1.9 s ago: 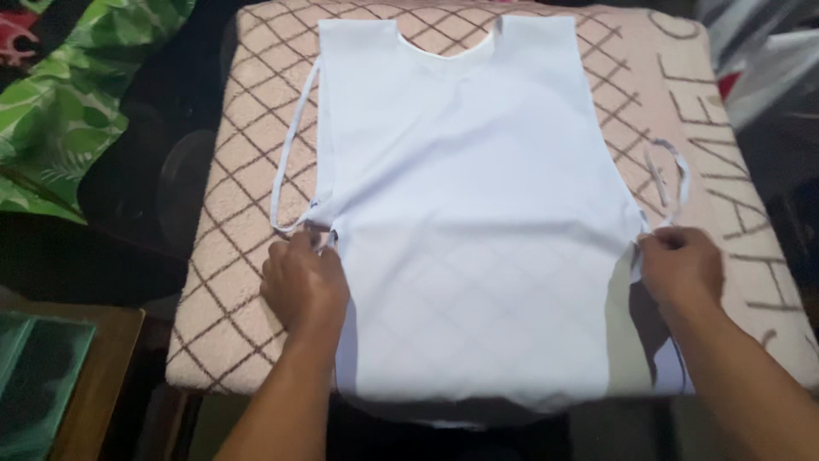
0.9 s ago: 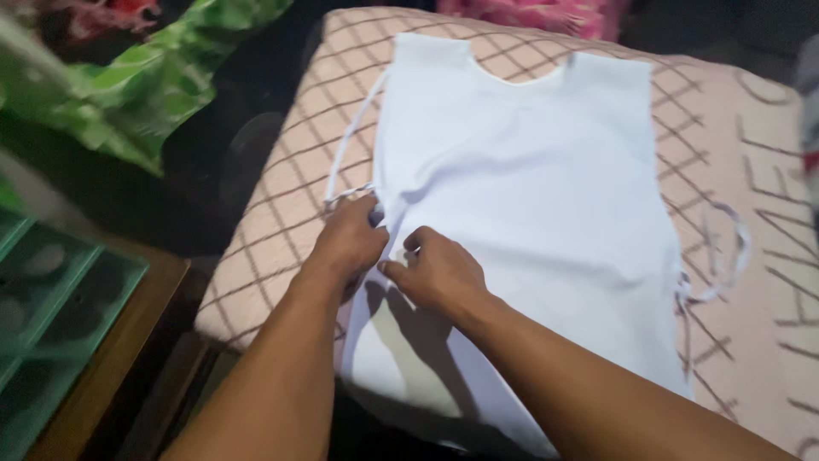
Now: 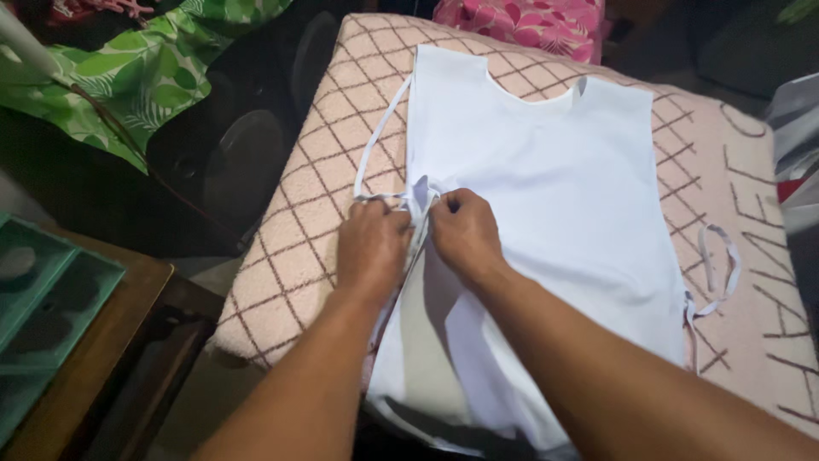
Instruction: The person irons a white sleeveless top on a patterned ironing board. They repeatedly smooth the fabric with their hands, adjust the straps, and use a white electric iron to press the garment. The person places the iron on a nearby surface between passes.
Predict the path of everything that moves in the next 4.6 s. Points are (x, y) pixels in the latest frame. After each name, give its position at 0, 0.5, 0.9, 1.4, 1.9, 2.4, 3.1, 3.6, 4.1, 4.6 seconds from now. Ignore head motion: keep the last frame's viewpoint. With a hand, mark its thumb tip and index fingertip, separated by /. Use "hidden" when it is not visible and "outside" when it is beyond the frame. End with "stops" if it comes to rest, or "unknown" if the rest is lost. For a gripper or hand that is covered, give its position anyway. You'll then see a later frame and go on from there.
white sleeveless top with side ties: (537, 246) (539, 243) (540, 240) (546, 245) (549, 248) (556, 255) (566, 276) (581, 285) (574, 288) (597, 305)
left hand: (408, 235)/(410, 221) (411, 231)/(410, 220) (421, 229)/(423, 228) (414, 220)/(414, 206) (452, 220)/(443, 238) (440, 278)/(442, 258) (496, 291)/(488, 283) (471, 287)/(471, 248) (479, 310)/(468, 311) (520, 326)/(509, 319)
right hand: (436, 203)/(441, 211) (462, 189)/(454, 203) (430, 203)/(436, 220) (493, 177)/(484, 185) (505, 168)/(500, 179) (515, 168)/(508, 179) (511, 224)/(523, 250) (550, 237)/(547, 248) (559, 205)/(551, 215) (564, 203)/(548, 209)

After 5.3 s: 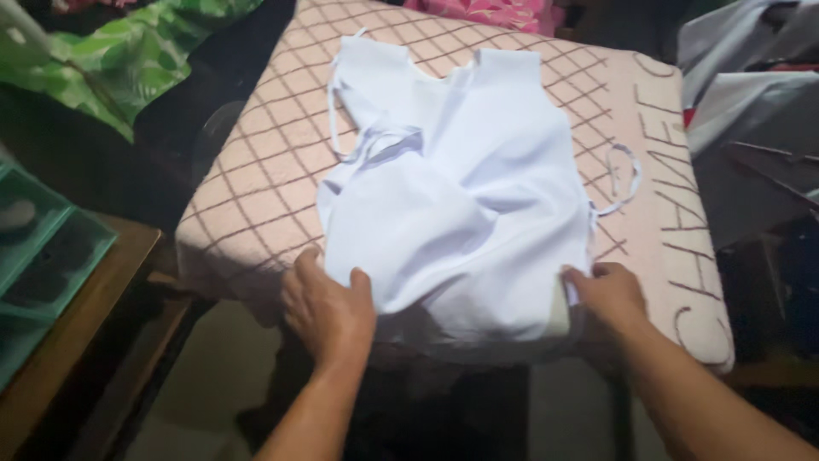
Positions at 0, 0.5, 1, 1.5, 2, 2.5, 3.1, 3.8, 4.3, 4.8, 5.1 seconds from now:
white sleeveless top with side ties: (454, 199) (478, 179) (458, 167) (442, 166) (440, 159) (432, 160) (456, 161) (492, 154) (453, 169) (491, 195) (480, 215)
left hand: (362, 273)/(319, 252) (561, 236)/(542, 231) (372, 152)/(368, 156) (561, 215)/(556, 197) (549, 168)/(541, 162) (576, 206)/(557, 183) (563, 145)/(554, 139) (557, 198)/(541, 195) (498, 227)/(493, 229) (513, 318)/(510, 316) (460, 319)/(462, 319)
right hand: (574, 271)/(599, 275) (570, 292)/(564, 268) (595, 230)/(593, 225) (572, 189)/(575, 189) (567, 167)/(558, 167) (589, 189)/(579, 190) (560, 179)/(559, 165) (606, 190)/(588, 197) (574, 192)/(573, 204) (567, 307)/(556, 310) (569, 328)/(556, 329)

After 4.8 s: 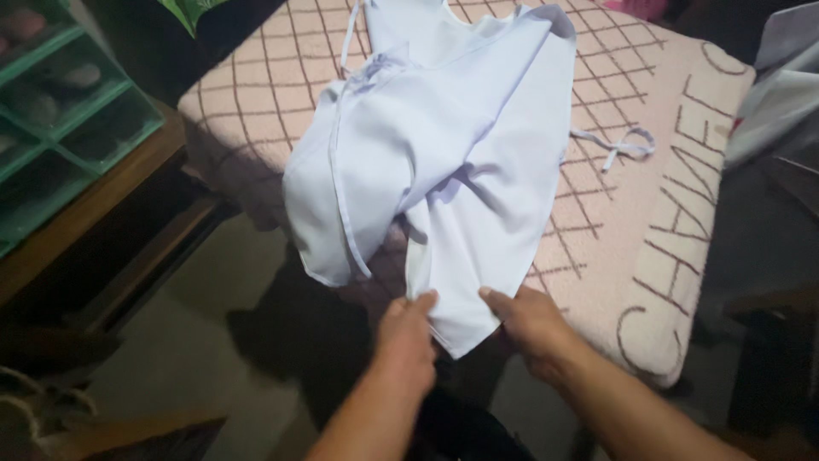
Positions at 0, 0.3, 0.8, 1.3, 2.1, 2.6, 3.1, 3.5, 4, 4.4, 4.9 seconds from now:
white sleeveless top with side ties: (442, 160) (425, 178) (433, 178) (424, 166) (424, 154) (420, 155) (430, 179) (429, 176) (425, 155) (437, 149) (408, 140)
left hand: (429, 288)/(431, 288) (381, 276)/(387, 279) (381, 290)/(364, 284) (346, 194)/(327, 184) (313, 124)/(314, 119) (452, 234)/(455, 231) (485, 340)/(490, 325) (507, 352)/(501, 338) (360, 191)/(353, 178) (283, 177)/(264, 172) (340, 196)/(334, 194)
right hand: (483, 291)/(477, 294) (479, 312)/(472, 312) (480, 326)/(503, 333) (461, 239)/(467, 217) (409, 181)/(410, 185) (474, 171)/(469, 181) (525, 237)/(522, 246) (558, 234)/(550, 236) (455, 206)/(468, 196) (448, 181)/(457, 173) (373, 144)/(387, 168)

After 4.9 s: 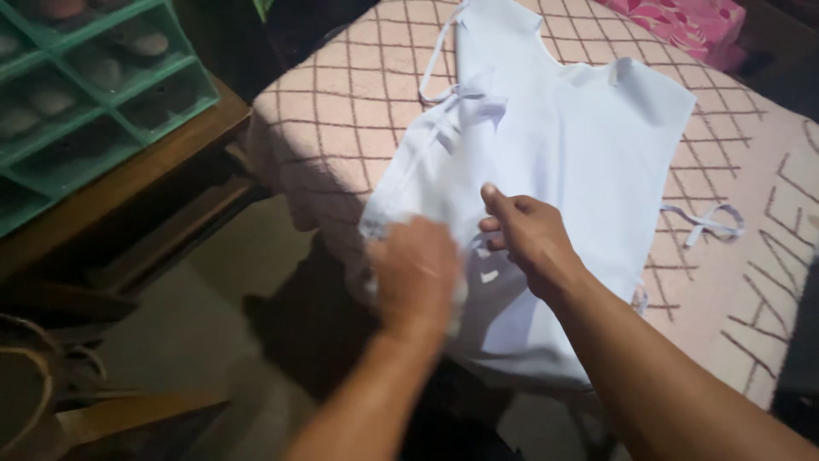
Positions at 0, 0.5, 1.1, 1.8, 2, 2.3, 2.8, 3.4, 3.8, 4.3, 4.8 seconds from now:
white sleeveless top with side ties: (531, 199) (532, 203) (523, 218) (504, 217) (514, 215) (515, 218) (515, 211) (532, 198) (516, 184) (498, 168) (504, 185)
left hand: (442, 244)/(437, 240) (378, 216)/(358, 208) (311, 251)/(303, 256) (417, 206)/(410, 200) (353, 163)/(345, 166) (356, 176)/(330, 161) (372, 174)/(359, 166) (393, 153)/(380, 132) (417, 128)/(406, 107) (432, 34)/(416, 44) (464, 71)/(450, 61)
right hand: (490, 195)/(491, 218) (573, 240)/(599, 244) (396, 241)/(402, 222) (473, 243)/(492, 229) (467, 242)/(485, 228) (470, 244)/(487, 230) (511, 238)/(525, 232) (574, 215)/(586, 211) (606, 222)/(625, 223) (564, 180)/(579, 187) (632, 188)/(653, 199)

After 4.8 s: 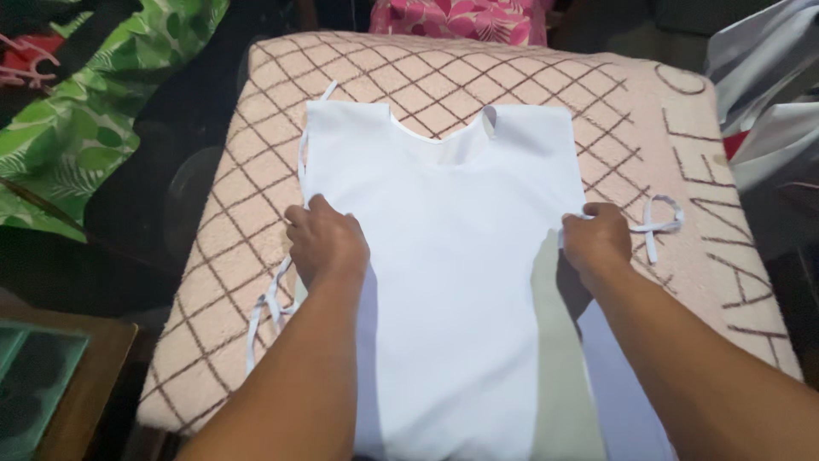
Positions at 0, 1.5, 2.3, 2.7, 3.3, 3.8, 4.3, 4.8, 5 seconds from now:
white sleeveless top with side ties: (454, 295) (469, 277) (473, 276) (472, 270) (503, 264) (503, 256) (490, 269) (484, 273) (485, 283)
left hand: (344, 216)/(322, 211) (327, 151)/(317, 157) (339, 175)/(325, 185) (343, 149)/(329, 155) (383, 100)/(378, 104) (398, 133)/(379, 141) (376, 171)/(356, 172) (351, 265)/(327, 262) (346, 274)/(322, 262)
right hand: (565, 220)/(586, 213) (569, 157)/(575, 162) (572, 177)/(590, 177) (564, 145)/(572, 156) (605, 131)/(614, 135) (600, 170)/(619, 187) (604, 197)/(639, 183) (624, 319)/(649, 326) (639, 336)/(669, 338)

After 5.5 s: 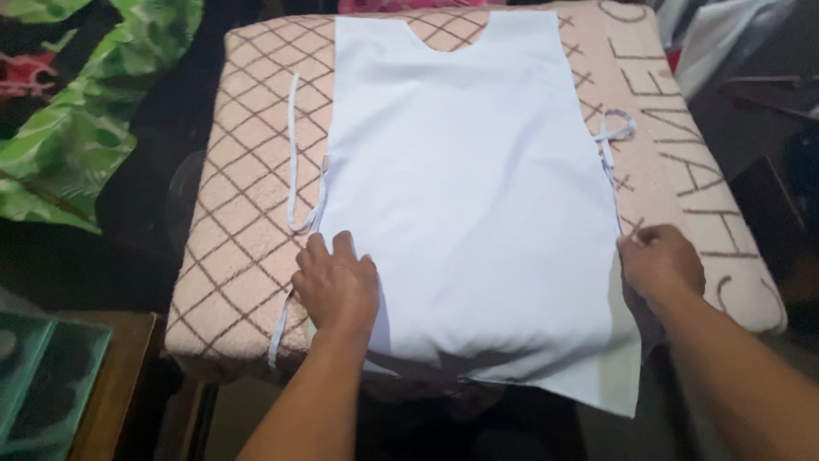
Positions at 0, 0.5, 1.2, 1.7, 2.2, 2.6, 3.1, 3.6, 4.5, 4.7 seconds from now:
white sleeveless top with side ties: (467, 199) (480, 189) (493, 187) (491, 194) (494, 199) (491, 197) (497, 189) (483, 203) (486, 188) (485, 191)
left hand: (367, 262)/(344, 241) (608, 312)/(616, 282) (626, 313)/(617, 292) (635, 318)/(626, 296) (628, 327)/(621, 306) (643, 311)/(635, 292) (656, 233)/(642, 203) (633, 194)/(630, 174) (629, 202)/(629, 171) (623, 197)/(622, 166)
right hand: (618, 241)/(640, 242) (705, 239)/(709, 234) (620, 259)/(632, 271) (628, 262)/(636, 277) (632, 269)/(647, 269) (710, 246)/(742, 224) (648, 191)/(641, 180) (646, 174)/(639, 156) (679, 175)/(687, 168) (642, 181)/(645, 173)

